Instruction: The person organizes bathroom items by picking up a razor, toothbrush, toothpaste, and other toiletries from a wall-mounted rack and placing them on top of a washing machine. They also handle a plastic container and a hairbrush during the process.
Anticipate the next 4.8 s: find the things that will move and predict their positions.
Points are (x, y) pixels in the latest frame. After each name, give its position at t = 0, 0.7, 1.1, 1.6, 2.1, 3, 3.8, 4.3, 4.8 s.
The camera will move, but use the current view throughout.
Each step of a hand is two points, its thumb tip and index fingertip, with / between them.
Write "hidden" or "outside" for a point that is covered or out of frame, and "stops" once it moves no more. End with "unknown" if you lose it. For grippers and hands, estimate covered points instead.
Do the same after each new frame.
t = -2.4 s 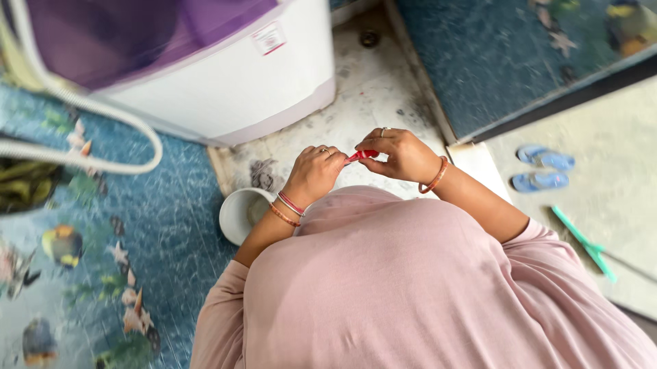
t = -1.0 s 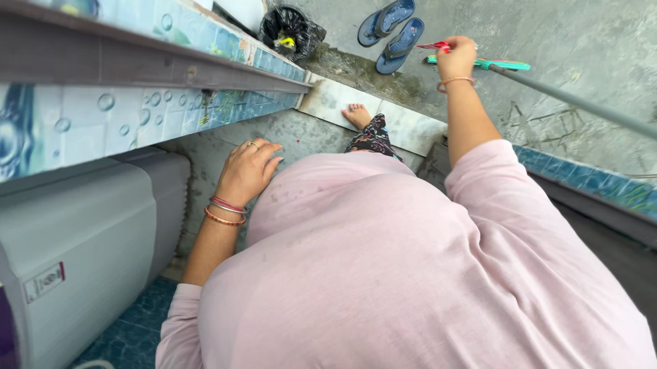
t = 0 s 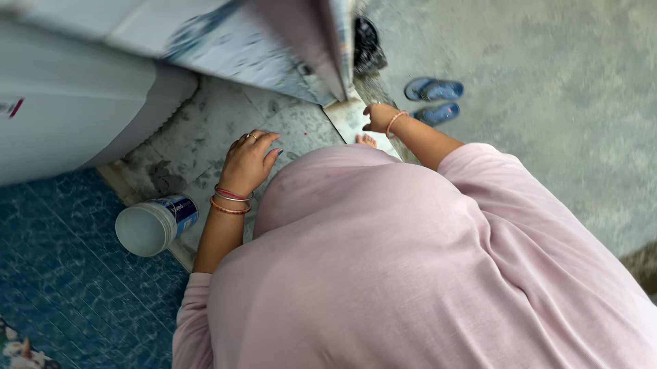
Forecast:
small foil blister pack: hidden hidden hidden outside outside outside outside (66, 265) (407, 213)
left hand: (278, 152)/(275, 137) (152, 290)/(142, 279) (90, 310)/(79, 301) (2, 270)/outside outside outside outside (11, 341)/outside (319, 249)/(319, 253)
right hand: (364, 129)/(366, 113) (195, 191)/(189, 176) (74, 165)/(63, 154) outside outside outside outside (34, 304)/outside (408, 204)/(406, 193)

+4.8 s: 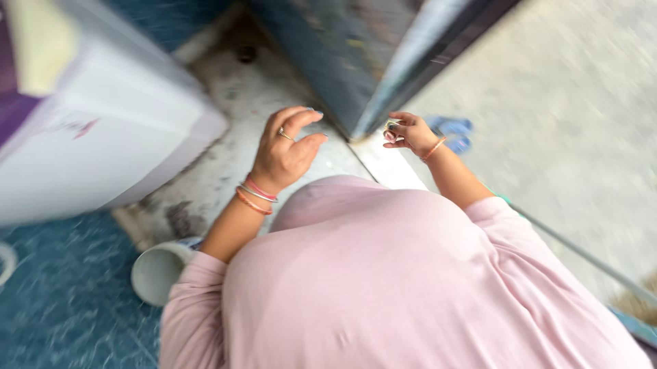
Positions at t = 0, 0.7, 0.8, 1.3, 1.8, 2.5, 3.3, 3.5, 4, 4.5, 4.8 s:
small foil blister pack: (392, 132) (424, 72) (404, 62) hidden hidden hidden hidden hidden hidden hidden hidden
grey pumice stone: hidden hidden hidden hidden hidden hidden outside outside outside (68, 352) outside
left hand: (319, 139)/(319, 137) (369, 108)/(376, 102) (370, 109)/(377, 103) (360, 110)/(368, 103) (315, 129)/(319, 122) (102, 307)/(92, 308) outside outside outside outside outside
right hand: (391, 125)/(386, 119) (431, 77)/(437, 70) (427, 80)/(435, 73) (433, 119)/(436, 113) (406, 126)/(396, 123) (155, 139)/(148, 137) outside outside outside outside outside

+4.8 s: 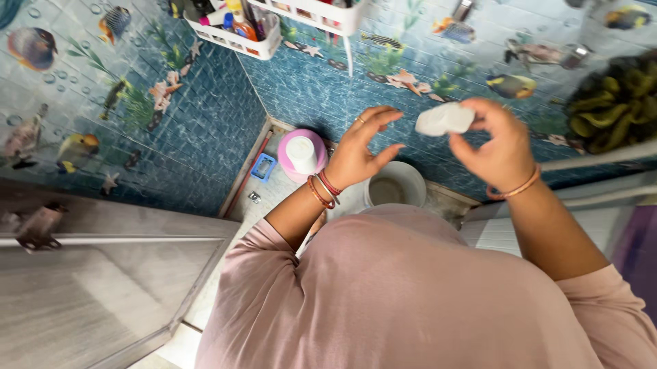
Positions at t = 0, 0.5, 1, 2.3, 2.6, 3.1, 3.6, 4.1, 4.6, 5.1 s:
grey pumice stone: (445, 120) outside outside (315, 76) (320, 80) (367, 86) (573, 213) outside stops
yellow-orange soap box: outside outside outside outside outside outside outside (616, 333) (647, 345) outside
left hand: (398, 148)/(399, 114) (296, 101)/(290, 75) (286, 86)/(283, 62) (327, 111)/(331, 82) (329, 114)/(333, 88) (365, 119)/(370, 96) (412, 166)/(436, 136) (425, 166)/(449, 146) (425, 166)/(448, 145) (419, 169)/(439, 148)
right hand: (450, 131)/(464, 102) outside outside (332, 101)/(327, 70) (340, 102)/(335, 72) (357, 119)/(382, 77) (526, 220)/(579, 220) (628, 329)/outside (635, 358)/outside outside

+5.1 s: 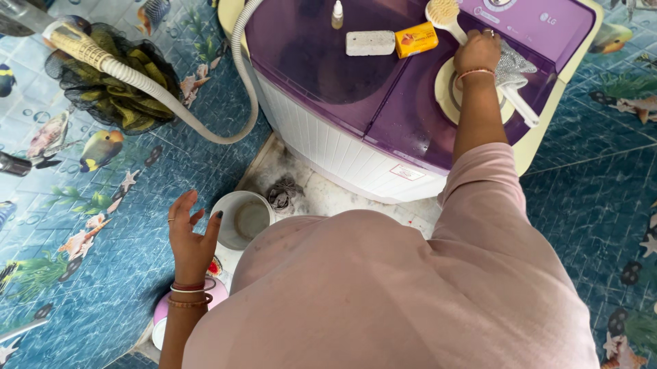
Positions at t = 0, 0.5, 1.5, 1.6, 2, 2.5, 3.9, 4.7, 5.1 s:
long-handled white bath brush: (483, 62) (439, 48) hidden hidden hidden hidden outside outside outside
left hand: (218, 214)/(197, 193) (210, 219)/(189, 199) (105, 336)/(72, 333) (104, 336)/(74, 330) (128, 319)/(105, 311) (137, 312)/(122, 307) (126, 319)/(103, 310) (126, 317)/(101, 308) outside
right hand: (463, 47)/(472, 37) outside outside outside outside outside (15, 277)/outside (22, 270)/outside outside

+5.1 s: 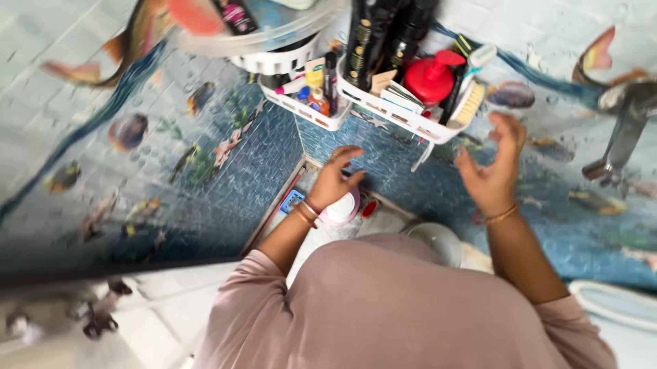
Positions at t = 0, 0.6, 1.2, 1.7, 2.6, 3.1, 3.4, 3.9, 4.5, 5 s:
round pink hairbrush: (195, 13) (126, 30) (80, 12) (47, 96) (154, 143) (153, 151) (165, 150) (318, 213) outside outside
black shampoo sachet: (235, 14) (235, 14) (235, 14) (199, 36) (159, 109) (140, 127) (152, 124) hidden hidden hidden
yellow and white face wash tube: outside outside outside outside outside outside outside (466, 269) outside outside
left hand: (363, 175)/(364, 150) (148, 48)/(93, 32) (90, 24)/outside (70, 114)/(35, 113) (132, 146)/(140, 125) (134, 152)/(133, 133) (144, 150)/(146, 132) (309, 203)/(320, 190) outside outside
right hand: (462, 150)/(492, 121) (376, 171)/(374, 144) (198, 57)/(190, 29) (191, 50)/(190, 20) (164, 121)/(153, 106) outside outside (477, 286)/(479, 285) outside outside

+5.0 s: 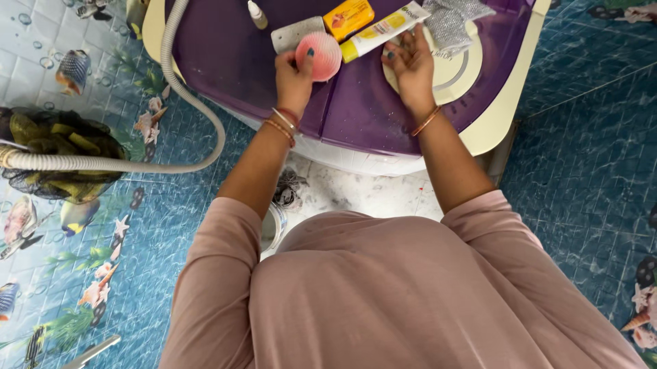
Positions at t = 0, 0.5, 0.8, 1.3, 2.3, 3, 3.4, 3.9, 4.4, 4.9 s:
round pink hairbrush: (318, 56) (328, 35) stops
yellow and white face wash tube: (384, 31) (388, 29) (358, 44) hidden hidden hidden outside stops
pale soap dish with soaps: hidden hidden hidden hidden outside (122, 310) (171, 213) (199, 197) (204, 202) (206, 192)
left hand: (310, 54)/(300, 55) (317, 68)/(290, 47) (250, 172)/(242, 153) outside outside outside outside outside outside (149, 363)/(147, 362)
right hand: (393, 55)/(418, 20) (384, 53)/(397, 32) (365, 67)/(369, 45) (170, 269)/(166, 277) (141, 340)/(134, 350) outside (132, 354)/(58, 347) (157, 323)/(90, 308) (159, 327)/(86, 311) (147, 326)/(73, 302)

